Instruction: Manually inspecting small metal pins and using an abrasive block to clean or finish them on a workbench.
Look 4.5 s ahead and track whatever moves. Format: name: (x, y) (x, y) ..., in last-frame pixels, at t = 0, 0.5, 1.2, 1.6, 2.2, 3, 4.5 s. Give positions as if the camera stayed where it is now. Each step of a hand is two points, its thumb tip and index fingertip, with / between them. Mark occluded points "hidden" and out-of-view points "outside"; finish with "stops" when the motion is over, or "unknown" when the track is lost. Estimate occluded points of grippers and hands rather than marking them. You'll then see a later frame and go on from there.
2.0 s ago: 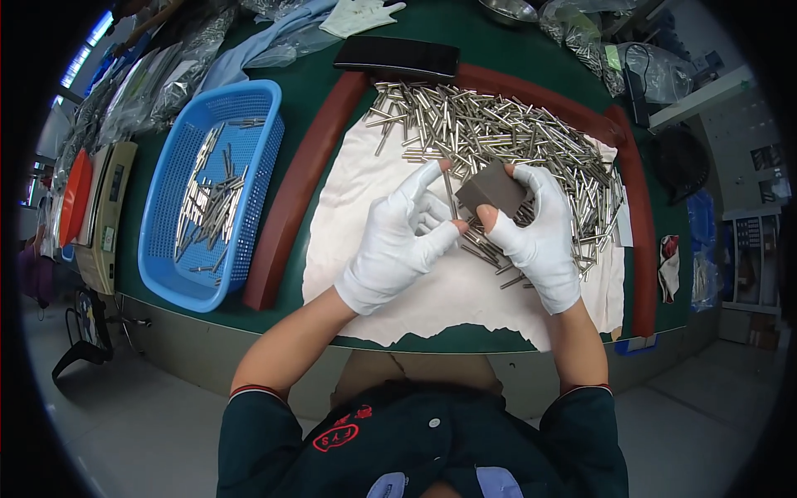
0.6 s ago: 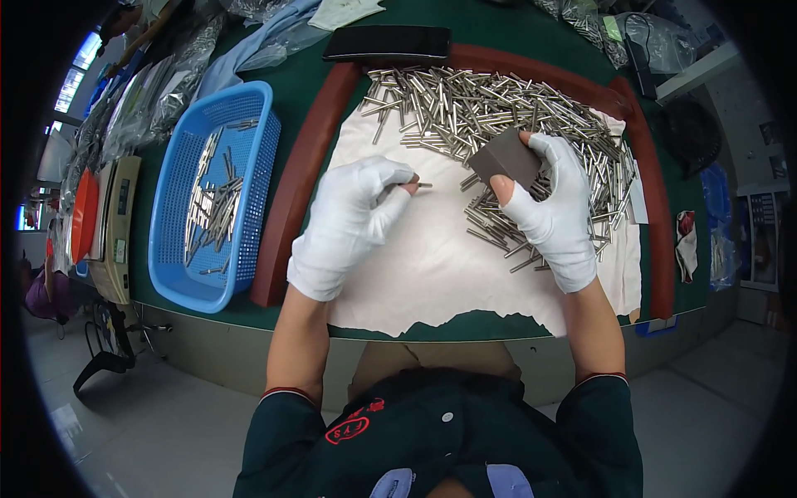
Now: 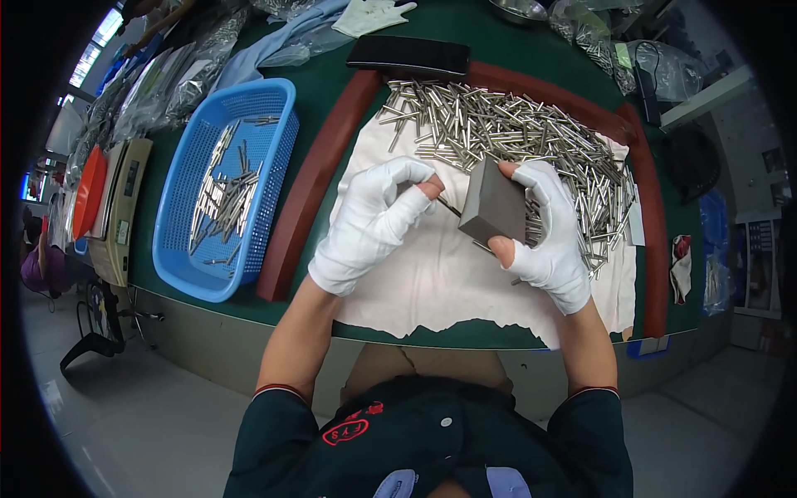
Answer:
dark gray abrasive block: (493, 205) (511, 199) (530, 179) (526, 179) (521, 180) (482, 199) (494, 189)
small metal pin: (446, 204) (450, 207) (467, 200) (434, 192) (433, 173) (454, 183) (458, 197)
left hand: (431, 185)/(430, 186) (434, 191)/(438, 190) (460, 203)/(461, 196) (430, 171)/(435, 161) (447, 198)/(427, 144) (447, 217)/(451, 148) (458, 230)/(450, 154)
right hand: (481, 246)/(502, 172) (540, 222)/(500, 167) (579, 175)/(501, 158) (579, 173)/(503, 157) (571, 181)/(506, 153) (479, 242)/(489, 171) (483, 221)/(501, 171)

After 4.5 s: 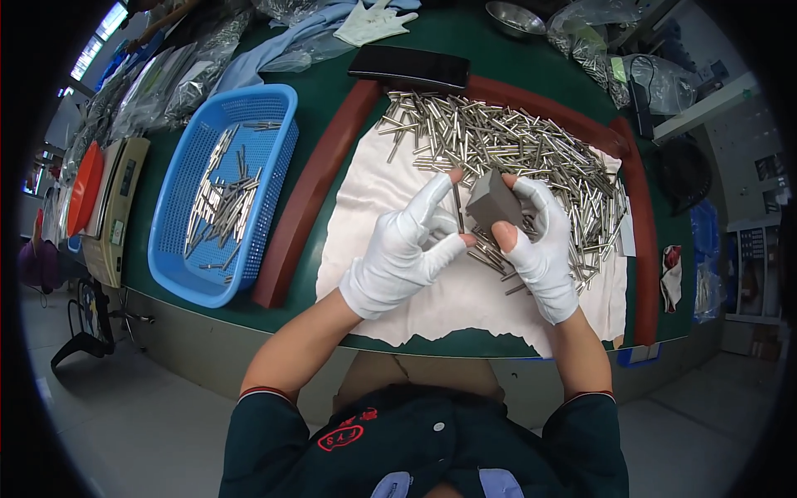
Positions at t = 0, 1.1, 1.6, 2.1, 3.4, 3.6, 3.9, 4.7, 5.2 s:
dark gray abrasive block: (493, 202) (497, 203) (483, 216) (487, 212) (498, 214) (495, 216) (507, 204) (502, 211) (506, 206)
left hand: (458, 241)/(452, 166) (464, 235)/(446, 172) (455, 238)/(450, 165) (451, 236)/(454, 171) (455, 245)/(474, 180) (457, 244)/(470, 177) (467, 247)/(465, 174) (464, 247)/(466, 177) (467, 244)/(451, 184)
right hand: (482, 233)/(500, 184) (486, 222)/(502, 186) (469, 247)/(499, 187) (470, 253)/(505, 186) (486, 251)/(507, 192) (482, 253)/(506, 192) (494, 232)/(517, 185) (490, 237)/(509, 189) (489, 231)/(514, 189)

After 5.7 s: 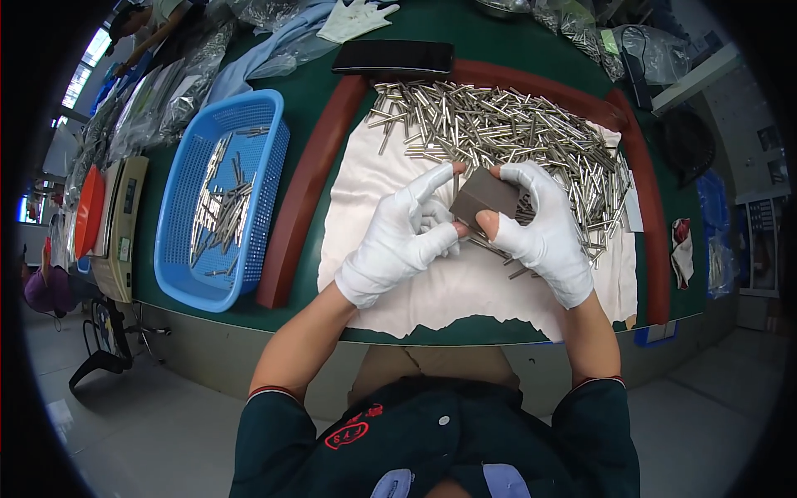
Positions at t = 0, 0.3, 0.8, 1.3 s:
dark gray abrasive block: (484, 199) (490, 199) (506, 181) (531, 157)
small metal pin: (455, 193) (459, 195) (447, 184) (428, 171)
left hand: (459, 232)/(453, 167) (457, 231)/(460, 169) (453, 217)/(450, 156) (424, 190)/(438, 194)
right hand: (476, 220)/(499, 172) (479, 219)/(501, 175) (495, 199)/(517, 163) (519, 173)/(546, 137)

